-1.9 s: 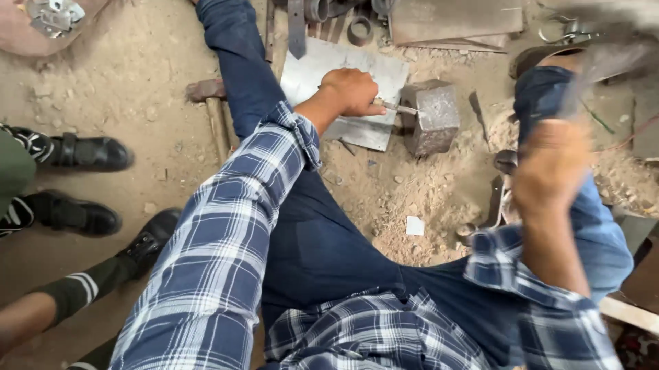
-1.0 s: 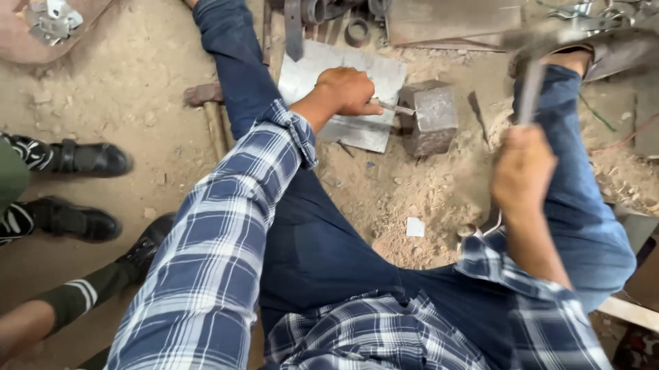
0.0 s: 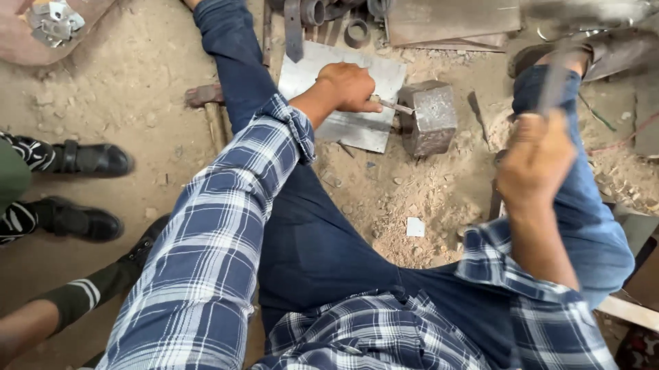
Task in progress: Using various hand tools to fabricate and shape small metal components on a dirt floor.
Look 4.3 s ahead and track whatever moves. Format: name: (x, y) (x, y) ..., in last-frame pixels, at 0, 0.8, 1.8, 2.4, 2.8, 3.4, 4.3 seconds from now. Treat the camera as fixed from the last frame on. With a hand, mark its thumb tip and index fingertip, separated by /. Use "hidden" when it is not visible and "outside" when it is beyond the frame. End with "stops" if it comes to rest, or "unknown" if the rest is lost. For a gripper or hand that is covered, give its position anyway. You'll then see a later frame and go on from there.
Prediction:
metal-handled ball-peen hammer: (556, 72) (448, 116) (551, 104) (462, 122) (517, 113) (452, 131) (439, 124)
long-nose pliers: (378, 100) (381, 100) (379, 102) (378, 103) (379, 104) (373, 106) (387, 149)
left hand: (378, 113)/(355, 103) (380, 113)/(358, 100) (380, 114)/(359, 102) (378, 116)/(356, 104) (378, 116)/(353, 103) (375, 114)/(354, 102) (375, 160)/(390, 177)
right hand: (508, 116)/(505, 130) (448, 140)/(457, 148) (520, 149)/(502, 147) (459, 145)/(459, 159) (481, 150)/(483, 149) (453, 164)/(458, 170) (441, 160)/(452, 153)

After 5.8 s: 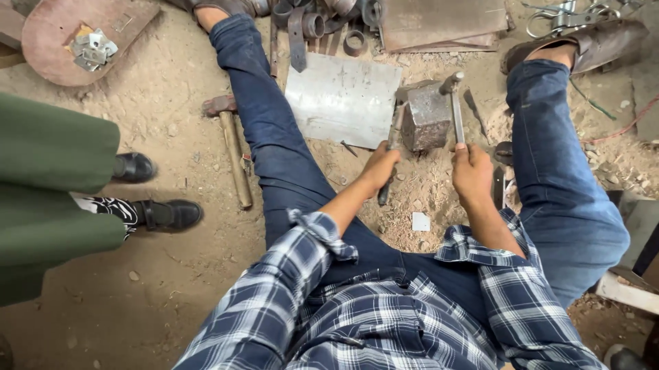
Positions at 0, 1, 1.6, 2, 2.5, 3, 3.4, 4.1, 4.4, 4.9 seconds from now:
metal-handled ball-peen hammer: (456, 113) (432, 128) (499, 103) (489, 89) (446, 132) (441, 134) (431, 133) (429, 125) (445, 137) (445, 137)
long-nose pliers: (392, 142) (383, 137) (384, 135) (384, 136) (384, 138) (383, 140) (362, 130) (341, 123) (341, 136) (341, 136)
small metal nail: hidden hidden (412, 115) (412, 116) hidden hidden hidden hidden (391, 134) (406, 172)
left hand: (399, 155)/(399, 149) (383, 148)/(383, 147) (384, 147)/(381, 140) (380, 149)/(378, 143) (383, 150)/(382, 141) (383, 151)/(381, 140) (373, 145)/(356, 124) (355, 135)/(348, 117) (396, 137)/(389, 126) (414, 178)/(414, 163)
right hand: (460, 145)/(454, 151) (441, 154)/(441, 164) (479, 144)/(472, 151) (485, 131)/(478, 152) (448, 161)/(444, 170) (441, 163)/(443, 171) (443, 170)/(448, 156) (428, 158)/(444, 146) (470, 142)/(467, 143) (490, 121)/(502, 114)

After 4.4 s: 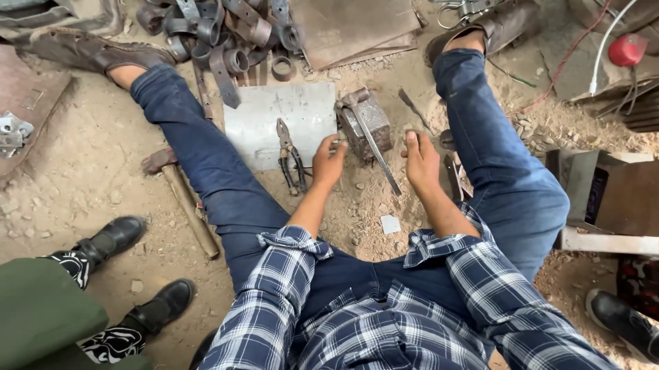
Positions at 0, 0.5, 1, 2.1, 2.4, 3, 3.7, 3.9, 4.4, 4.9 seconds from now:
long-nose pliers: (288, 154) (288, 154) (288, 154) (302, 146) (303, 140) (374, 174) (373, 181) (373, 181) (370, 185) (332, 154)
small metal nail: (339, 142) (358, 177) (339, 186) (448, 134) (437, 140) (418, 127) (411, 143) (410, 143) (408, 145) (372, 124)
left hand: (343, 144)/(335, 134) (367, 181)/(364, 166) (346, 191)/(346, 184) (321, 171)/(303, 158) (313, 157)/(312, 154) (360, 225)/(361, 215) (356, 225)/(366, 213) (355, 226)/(363, 215) (355, 225)/(365, 211) (335, 175)/(322, 177)
right hand: (410, 134)/(409, 134) (430, 106)/(439, 97) (430, 92)/(443, 87) (441, 138)/(443, 132) (430, 139)/(432, 135) (433, 121)/(434, 116) (419, 131)/(418, 129) (419, 133)/(416, 132) (419, 135)/(416, 131) (397, 148)/(406, 131)

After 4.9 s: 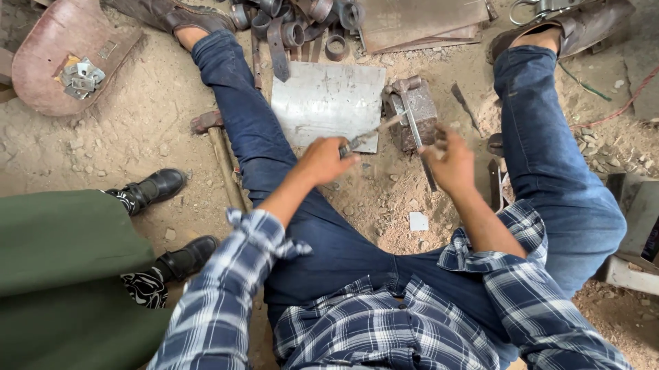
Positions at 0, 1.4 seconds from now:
metal-handled ball-peen hammer: (414, 128) (437, 123)
long-nose pliers: (358, 141) (354, 125)
left hand: (358, 160)/(345, 160) (350, 137)/(338, 138)
right hand: (425, 142)/(438, 127) (444, 155)/(446, 172)

